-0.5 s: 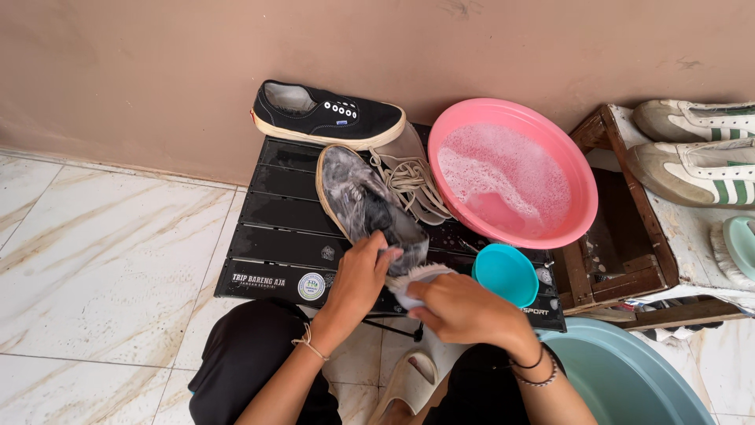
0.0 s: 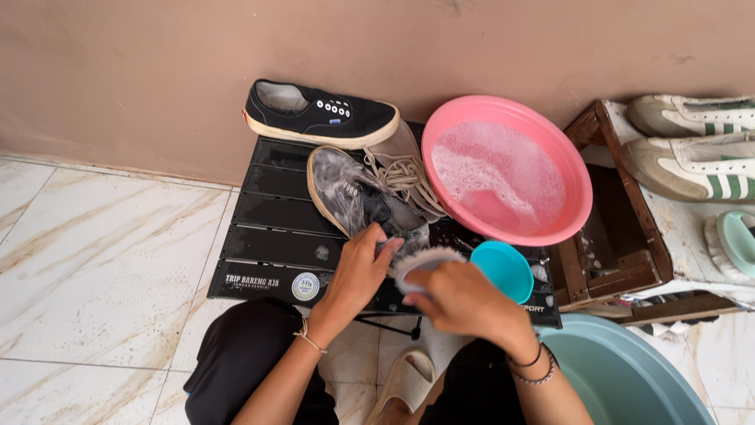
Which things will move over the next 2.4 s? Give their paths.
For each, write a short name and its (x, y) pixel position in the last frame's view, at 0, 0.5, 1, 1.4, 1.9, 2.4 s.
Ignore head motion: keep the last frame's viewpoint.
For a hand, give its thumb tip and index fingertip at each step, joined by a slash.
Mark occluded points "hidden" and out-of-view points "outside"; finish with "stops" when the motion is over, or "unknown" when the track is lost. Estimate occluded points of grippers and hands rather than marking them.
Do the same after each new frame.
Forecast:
grey scrub brush: (426, 268) (441, 256) (413, 263) stops
left hand: (395, 237)/(383, 247) (389, 241)/(380, 250) (386, 261)/(384, 262) stops
right hand: (414, 300)/(416, 295) (434, 278)/(429, 274) (407, 279)/(406, 281) (408, 275)/(409, 276) (406, 279)/(412, 284) (422, 279)/(416, 283)

